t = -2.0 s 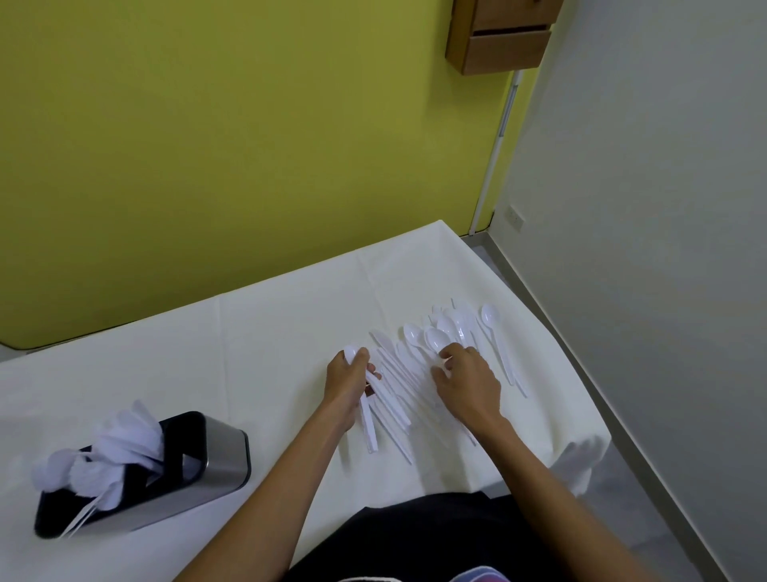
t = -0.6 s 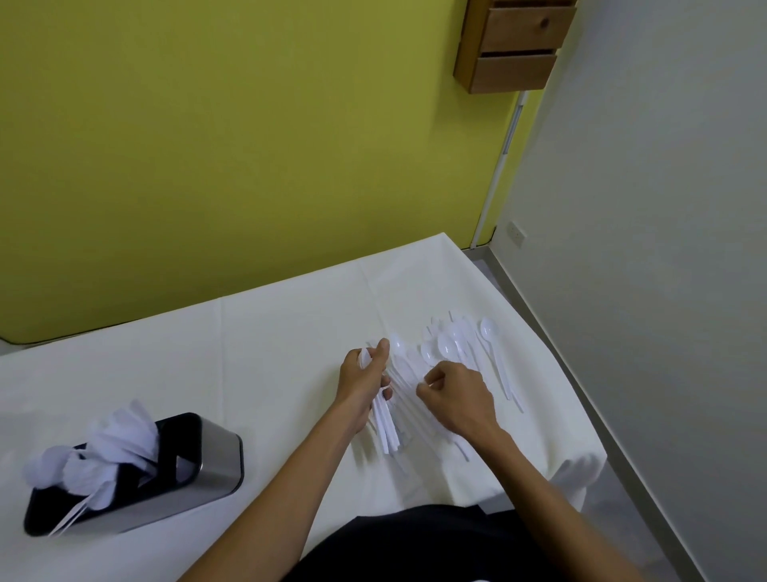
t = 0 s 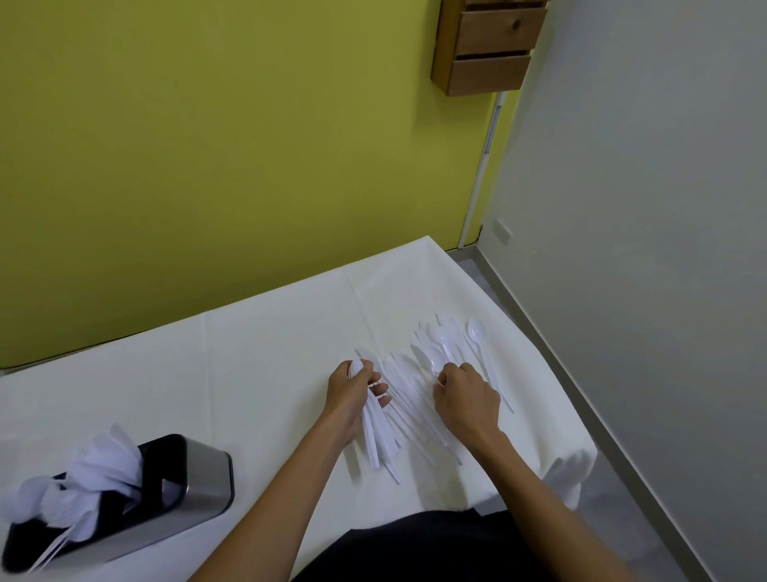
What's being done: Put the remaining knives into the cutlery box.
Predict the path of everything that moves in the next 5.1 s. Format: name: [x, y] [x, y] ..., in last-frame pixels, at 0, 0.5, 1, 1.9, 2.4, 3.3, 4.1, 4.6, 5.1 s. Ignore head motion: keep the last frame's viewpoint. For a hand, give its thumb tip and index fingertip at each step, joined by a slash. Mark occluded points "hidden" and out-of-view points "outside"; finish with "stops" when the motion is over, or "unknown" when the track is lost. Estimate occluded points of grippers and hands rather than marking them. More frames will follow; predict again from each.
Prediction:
bunch of white plastic spoons: [373, 414] [382, 389] [338, 376] outside [15, 518] [6, 538] hidden hidden hidden
small bunch of white plastic spoons: hidden hidden [444, 379] [444, 379] [444, 379] [444, 379] [397, 386] [395, 408] [387, 389]
left hand: [372, 367]/[371, 374] [375, 335]/[379, 339] [317, 328]/[324, 349] outside [27, 489]/outside [381, 417]/[392, 412] [379, 353]/[383, 358] [385, 356]/[395, 362] [363, 359]/[378, 353]
right hand: [451, 382]/[451, 390] [402, 379]/[402, 382] [371, 385]/[353, 387] [142, 472]/[146, 447] [143, 470]/[144, 452] [456, 400]/[460, 382] [455, 371]/[457, 369] [423, 379]/[429, 386] [455, 370]/[462, 371]

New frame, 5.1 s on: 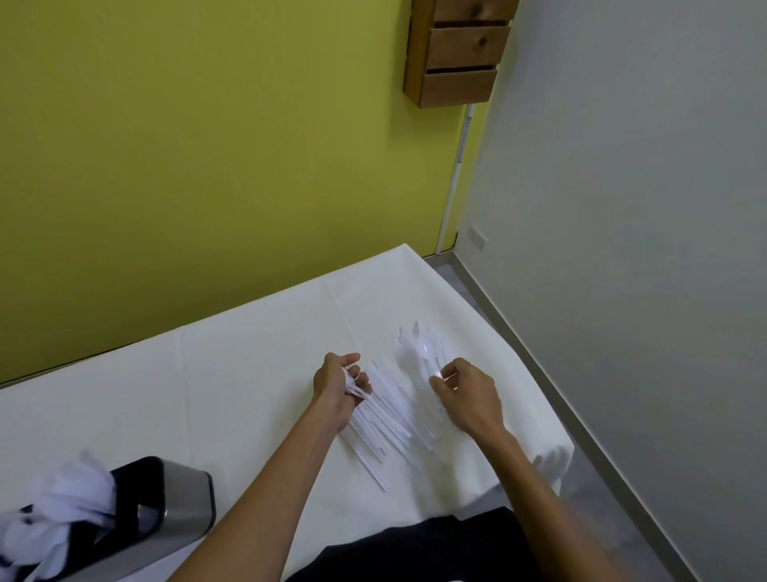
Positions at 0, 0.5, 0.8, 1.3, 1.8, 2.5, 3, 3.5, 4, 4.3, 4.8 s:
small bunch of white plastic spoons: [369, 398] [351, 372] [296, 372] outside outside outside outside outside outside stops
left hand: [344, 370]/[359, 363] [314, 326]/[332, 341] [243, 333]/[266, 354] outside outside outside outside outside [175, 437]/[191, 422] [293, 442]/[309, 435] [342, 421]/[336, 437]
right hand: [435, 376]/[443, 377] [397, 364]/[388, 373] [337, 370]/[319, 375] [127, 491]/[130, 470] [113, 499]/[124, 453] [116, 499]/[116, 459] [117, 498]/[116, 460] [113, 499]/[113, 463] [210, 457]/[206, 451] [349, 455]/[360, 433] [347, 475]/[358, 489]

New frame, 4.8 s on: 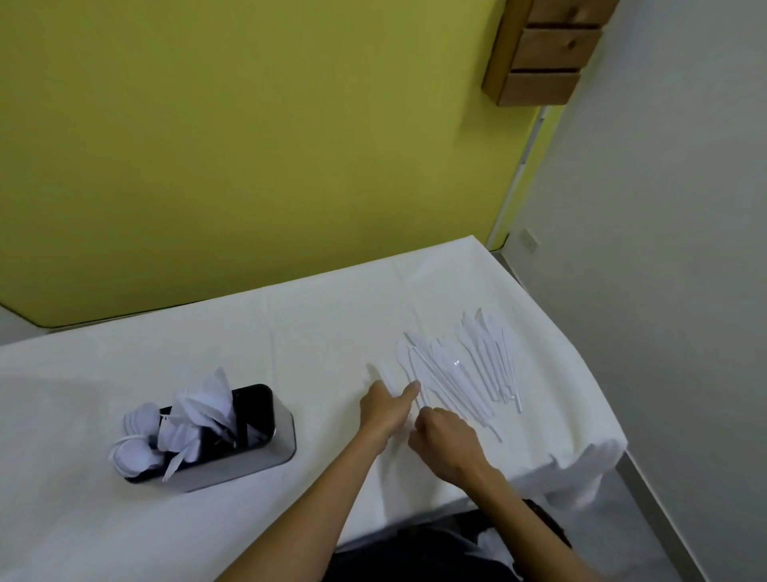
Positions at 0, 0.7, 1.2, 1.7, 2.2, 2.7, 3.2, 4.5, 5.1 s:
large bunch of white plastic knives: [437, 378] [393, 394] [379, 380] [403, 379] [386, 372] [396, 344] [383, 302] [301, 320] [162, 391]
left hand: [413, 383]/[403, 398] [420, 372]/[407, 392] [381, 359]/[387, 362] [427, 340]/[418, 355] [393, 340]/[389, 350] [413, 316]/[412, 329] [401, 278]/[403, 289] [325, 312]/[314, 313] [173, 364]/[188, 386]
right hand: [416, 429]/[427, 442] [416, 410]/[432, 419] [445, 392]/[460, 383] [431, 375]/[441, 382] [456, 405]/[472, 406] [423, 355]/[429, 369] [432, 324]/[411, 329] [335, 231]/[307, 241] [266, 402]/[250, 381]

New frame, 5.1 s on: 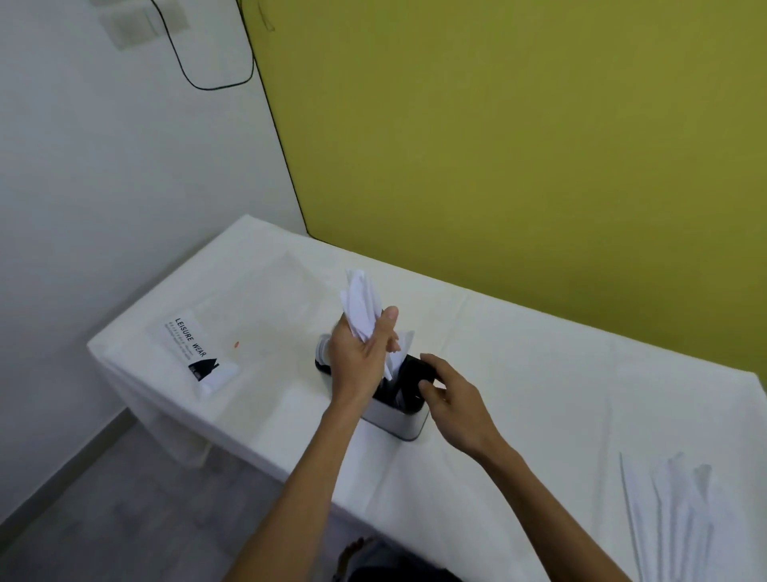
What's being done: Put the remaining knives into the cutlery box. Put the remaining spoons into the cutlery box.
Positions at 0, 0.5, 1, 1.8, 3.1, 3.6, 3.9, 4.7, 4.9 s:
large bunch of white plastic knives: [369, 322] [374, 338] [391, 357] [391, 350] [373, 360] stops
bunch of white plastic knives: [669, 516] [669, 516] [669, 516] [669, 516] [669, 516] [669, 516] [669, 516] [548, 474] [546, 467]
left hand: [391, 308]/[388, 330] [389, 316]/[362, 302] [380, 334]/[375, 320] [377, 325]/[382, 301] [445, 334]/[460, 334] [566, 455]/[579, 465] [607, 480]/[586, 483] [631, 474]/[602, 477] [599, 454]/[600, 465]
right hand: [424, 383]/[422, 357] [424, 381]/[421, 358] [426, 384]/[414, 364] [411, 335]/[409, 338] [462, 385]/[465, 369] [624, 532]/[645, 539] [601, 515]/[599, 532] [593, 508]/[618, 538] [603, 497]/[615, 534]

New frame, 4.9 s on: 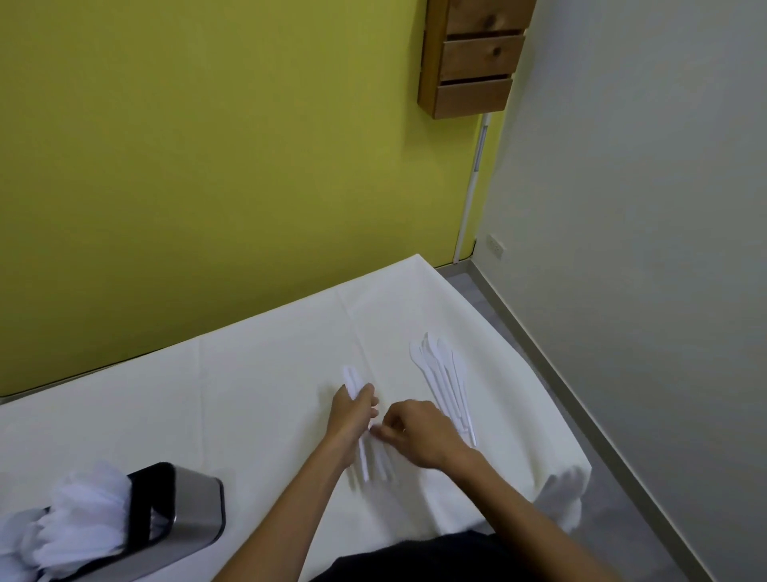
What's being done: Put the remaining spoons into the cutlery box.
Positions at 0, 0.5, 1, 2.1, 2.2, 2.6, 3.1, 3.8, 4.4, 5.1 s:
bunch of white plastic knives: [360, 422] [350, 426] [357, 429] [361, 420] [364, 419] [357, 361] [331, 373] [46, 468] [61, 507] [79, 511]
left hand: [365, 390]/[371, 396] [360, 389]/[357, 391] [381, 378]/[369, 395] [374, 366]/[369, 392] [377, 360]/[374, 385] [350, 316]/[356, 337] [328, 334]/[341, 371] [66, 424]/[71, 461] [76, 485]/[29, 446] [107, 491]/[87, 444]
right hand: [377, 423]/[401, 438] [429, 395]/[440, 394] [370, 423]/[385, 420] [430, 386]/[433, 395] [396, 394]/[401, 401] [423, 349]/[395, 366] [403, 347]/[372, 360] [157, 479]/[144, 461] [151, 500]/[140, 464] [158, 494]/[157, 457]

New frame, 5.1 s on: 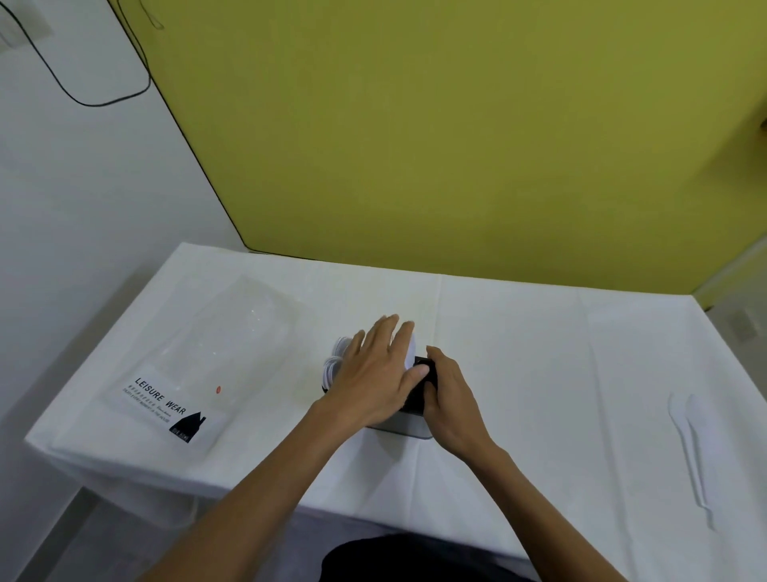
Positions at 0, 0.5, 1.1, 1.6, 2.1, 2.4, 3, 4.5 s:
small bunch of white plastic knives: [695, 454] [695, 454] [679, 444] [600, 433] [556, 379] [525, 366] [395, 314] [404, 354]
left hand: [421, 360]/[407, 319] [502, 354]/[495, 322] [603, 431]/[594, 418] [638, 413]/[616, 425] [548, 318]/[559, 344] [531, 305]/[546, 336] [424, 289]/[413, 315] [410, 334]/[418, 351]
right hand: [430, 381]/[428, 354] [495, 370]/[474, 375] [695, 478]/[723, 491] [617, 471]/[634, 485] [651, 403]/[602, 400] [600, 377]/[560, 377] [445, 367]/[430, 348] [442, 367]/[425, 366]

